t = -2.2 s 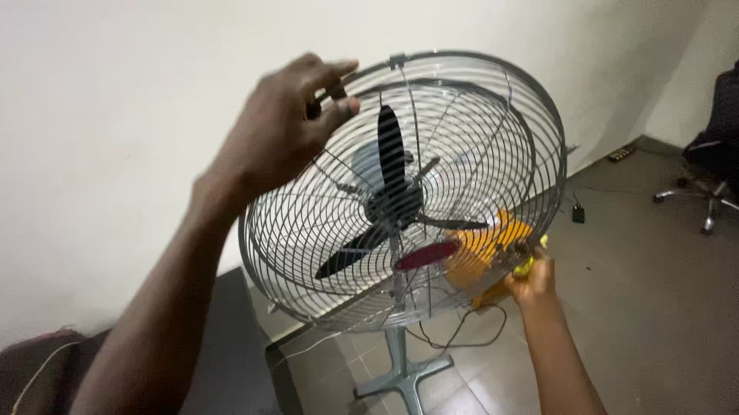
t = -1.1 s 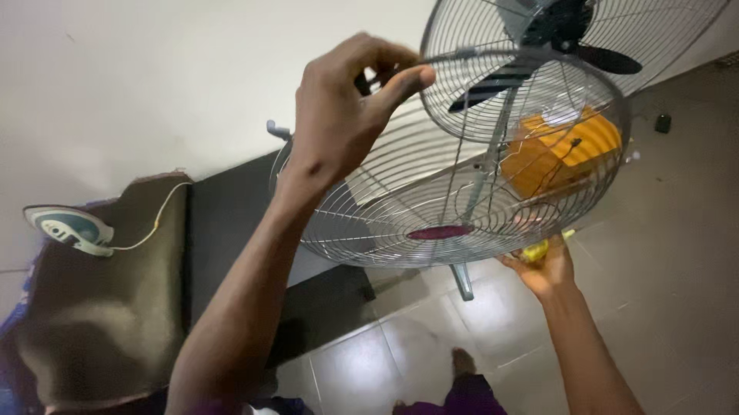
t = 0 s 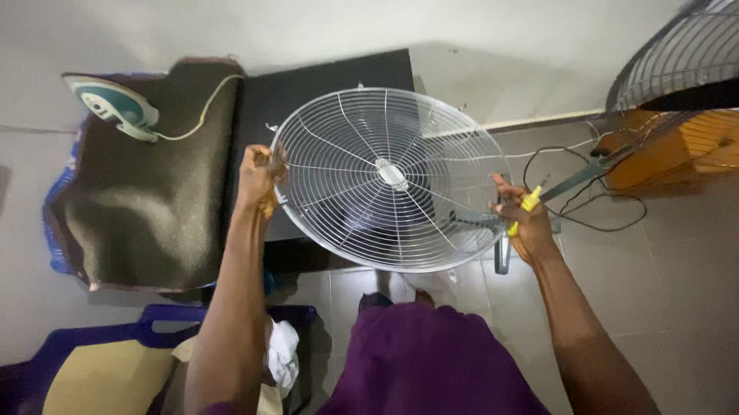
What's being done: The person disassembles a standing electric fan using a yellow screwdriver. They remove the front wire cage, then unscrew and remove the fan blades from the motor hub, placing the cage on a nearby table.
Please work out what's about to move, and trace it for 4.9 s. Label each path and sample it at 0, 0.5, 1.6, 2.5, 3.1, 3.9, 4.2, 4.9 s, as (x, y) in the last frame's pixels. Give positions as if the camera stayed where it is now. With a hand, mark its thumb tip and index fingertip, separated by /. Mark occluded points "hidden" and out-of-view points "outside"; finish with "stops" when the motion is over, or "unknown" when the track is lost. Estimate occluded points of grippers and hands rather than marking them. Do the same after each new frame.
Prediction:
round wire front fan cage with red badge: (391, 178) (373, 186) (362, 185) (372, 177) stops
black three-blade fan propeller: (710, 97) (710, 97) (710, 97) (710, 97) (710, 97) (710, 97) outside outside
yellow screwdriver: (525, 207) (473, 193) (446, 200) (390, 224) (529, 211) outside outside outside
left hand: (281, 170)/(269, 156) (287, 198)/(283, 175) (286, 203)/(289, 187) (377, 212)/(383, 216) (519, 195)/(524, 191) outside outside outside
right hand: (500, 211)/(502, 194) (458, 201)/(453, 186) (432, 209)/(433, 202) (381, 231)/(385, 224) (516, 218)/(520, 201) outside outside outside

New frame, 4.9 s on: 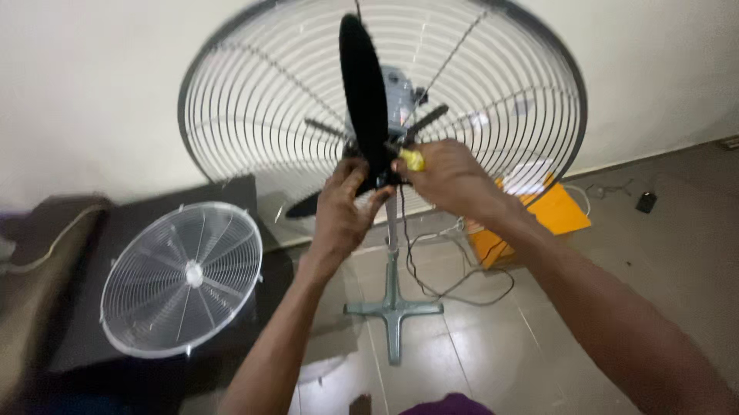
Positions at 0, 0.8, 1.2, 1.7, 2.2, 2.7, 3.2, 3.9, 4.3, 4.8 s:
black three-blade fan propeller: (381, 173) (383, 178) (385, 178) (384, 181) (382, 180) (384, 181) (385, 181) (385, 185) (384, 211) (366, 269)
yellow screwdriver: (410, 159) (413, 158) (417, 159) (421, 161) (427, 158) (424, 165) (423, 166) (424, 167) (425, 197) (402, 253)
left hand: (393, 190)/(371, 166) (396, 196)/(374, 166) (396, 195)/(377, 166) (398, 197)/(376, 165) (397, 198)/(377, 168) (401, 199)/(377, 168) (401, 198)/(378, 170) (401, 202)/(382, 175) (401, 228)/(378, 198) (382, 280)/(364, 254)
right hand: (394, 162)/(415, 180) (395, 174)/(420, 184) (395, 175)/(409, 169) (398, 179)/(408, 172) (401, 173)/(407, 169) (396, 180)/(401, 169) (398, 180)/(402, 170) (401, 180)/(406, 175) (397, 213)/(399, 200) (381, 269)/(383, 257)

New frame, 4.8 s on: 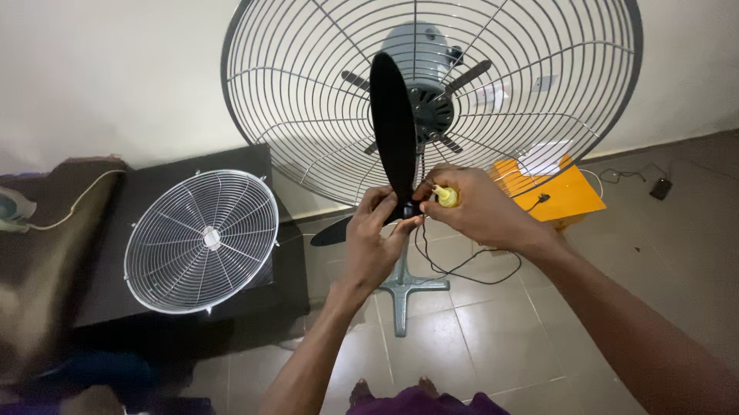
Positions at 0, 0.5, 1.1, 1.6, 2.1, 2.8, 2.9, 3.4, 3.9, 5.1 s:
black three-blade fan propeller: (408, 209) (338, 216) (243, 206) (234, 198) (232, 222) (235, 227) (235, 227) (232, 228) (235, 228) (217, 225)
yellow screwdriver: (445, 196) (342, 210) (202, 212) (216, 195) (222, 204) (223, 233) (223, 236) (219, 240) (224, 239) (222, 249)
left hand: (422, 221)/(405, 195) (307, 233)/(297, 202) (160, 220)/(166, 187) (157, 211)/(156, 178) (175, 226)/(179, 213) (199, 236)/(202, 224) (202, 236)/(204, 225) (203, 238)/(205, 227) (203, 238)/(206, 227) (171, 247)/(176, 238)
right hand: (423, 210)/(423, 201) (312, 227)/(320, 204) (180, 224)/(188, 194) (197, 207)/(200, 187) (207, 204)/(214, 197) (212, 230)/(221, 226) (213, 233)/(222, 228) (206, 237)/(217, 235) (209, 238)/(222, 234) (207, 244)/(223, 240)

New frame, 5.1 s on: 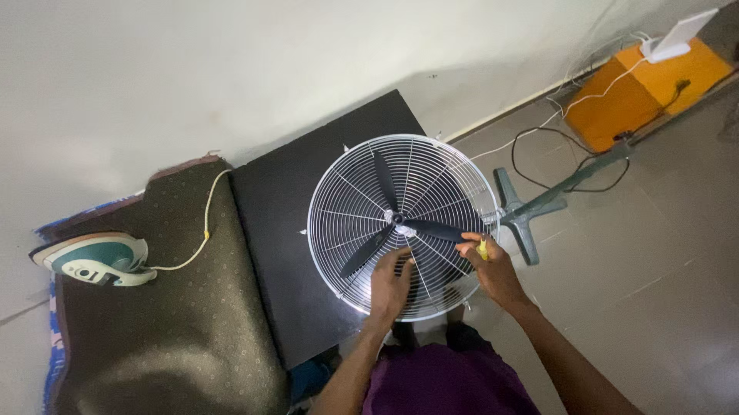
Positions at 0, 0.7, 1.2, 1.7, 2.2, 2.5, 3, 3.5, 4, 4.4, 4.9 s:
yellow screwdriver: (483, 248) (516, 285) (682, 312) outside outside outside outside outside outside outside outside
standing fan with grey motor and rear wire cage: (606, 161) (606, 161) (606, 161) (606, 161) (606, 161) (606, 161) (608, 64) (652, 51) (707, 35) outside outside
left hand: (413, 261)/(411, 249) (469, 282)/(470, 272) (668, 312)/(660, 301) outside outside outside outside outside outside outside outside/(692, 130)
right hand: (466, 247)/(464, 237) (506, 273)/(498, 267) (676, 298)/(655, 287) outside outside outside outside outside outside outside outside

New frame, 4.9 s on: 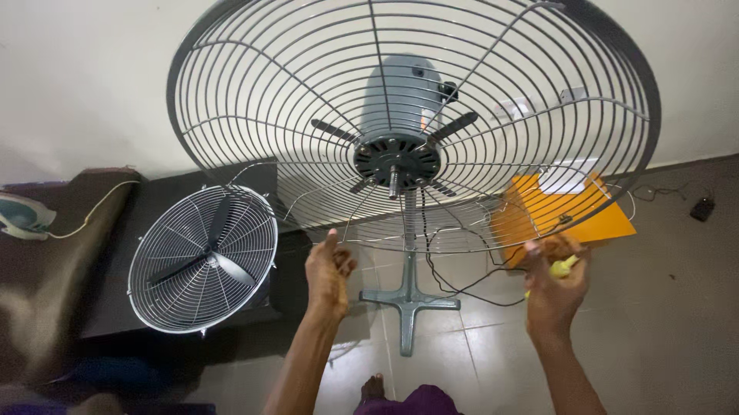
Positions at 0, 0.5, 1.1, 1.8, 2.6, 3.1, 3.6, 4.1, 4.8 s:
yellow screwdriver: (560, 269) (557, 255) (554, 257) (462, 246) (452, 203) (449, 202) (440, 200) (443, 202) (435, 202)
left hand: (333, 231)/(336, 239) (269, 224)/(280, 220) (267, 229)/(281, 224) (352, 210)/(364, 216) (389, 181)/(411, 198) (389, 181)/(406, 203) stops
right hand: (532, 247)/(552, 240) (546, 228)/(540, 238) (548, 224)/(546, 233) (452, 236)/(464, 220) (445, 206)/(455, 187) (442, 206)/(451, 189) (435, 203)/(441, 187) (438, 205)/(446, 189) (435, 200)/(441, 189)

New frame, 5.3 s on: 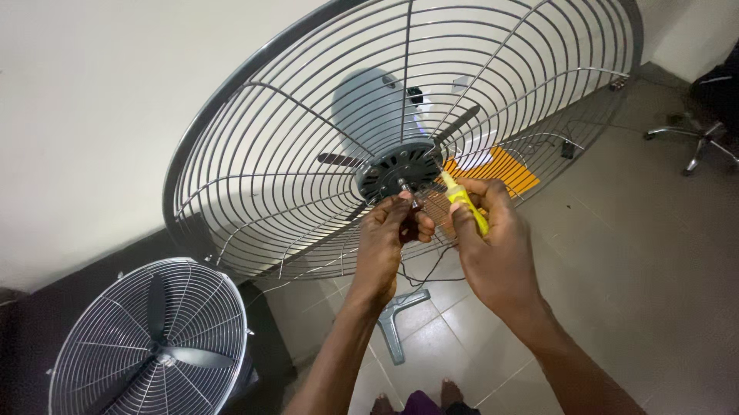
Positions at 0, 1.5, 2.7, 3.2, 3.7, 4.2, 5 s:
yellow screwdriver: (462, 199) (464, 191) (490, 215) (474, 211) (474, 215) (473, 207) (483, 208)
standing fan with grey motor and rear wire cage: (398, 171) (406, 173) (410, 178) stops
left hand: (402, 195)/(419, 212) (409, 192)/(426, 209) (413, 198)/(429, 220) (415, 205)/(428, 218) (369, 229)/(370, 227) (208, 163)/(139, 101) (420, 215)/(431, 231)
right hand: (458, 206)/(459, 189) (464, 199)/(456, 175) (482, 218)/(488, 202) (481, 210)/(476, 203) (491, 202)/(476, 199) (478, 211)/(478, 200) (470, 217)/(479, 197)

